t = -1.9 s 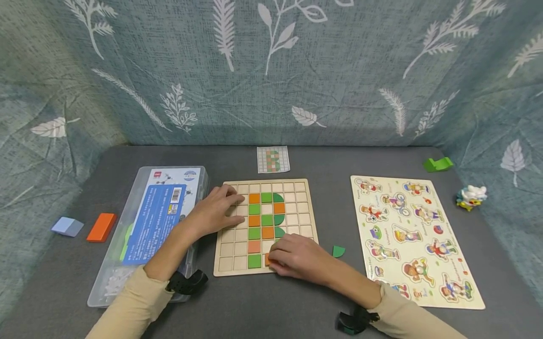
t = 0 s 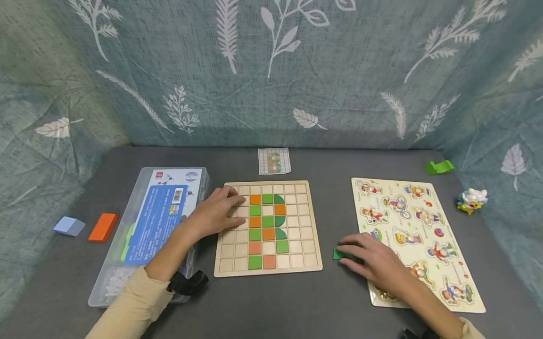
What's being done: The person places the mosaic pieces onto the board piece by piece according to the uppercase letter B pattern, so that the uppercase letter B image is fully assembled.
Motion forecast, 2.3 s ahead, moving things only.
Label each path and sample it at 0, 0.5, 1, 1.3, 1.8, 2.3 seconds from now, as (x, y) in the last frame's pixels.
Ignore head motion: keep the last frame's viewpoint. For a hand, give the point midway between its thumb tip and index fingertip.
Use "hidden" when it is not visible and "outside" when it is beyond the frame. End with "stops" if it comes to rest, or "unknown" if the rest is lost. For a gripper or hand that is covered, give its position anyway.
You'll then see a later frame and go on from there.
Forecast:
dark green quarter-circle mosaic tile: (339, 254) (339, 254) (339, 254) (338, 254) (337, 253) (301, 261)
right hand: (325, 253) (325, 254) (325, 255) (322, 257) (321, 252) (286, 258)

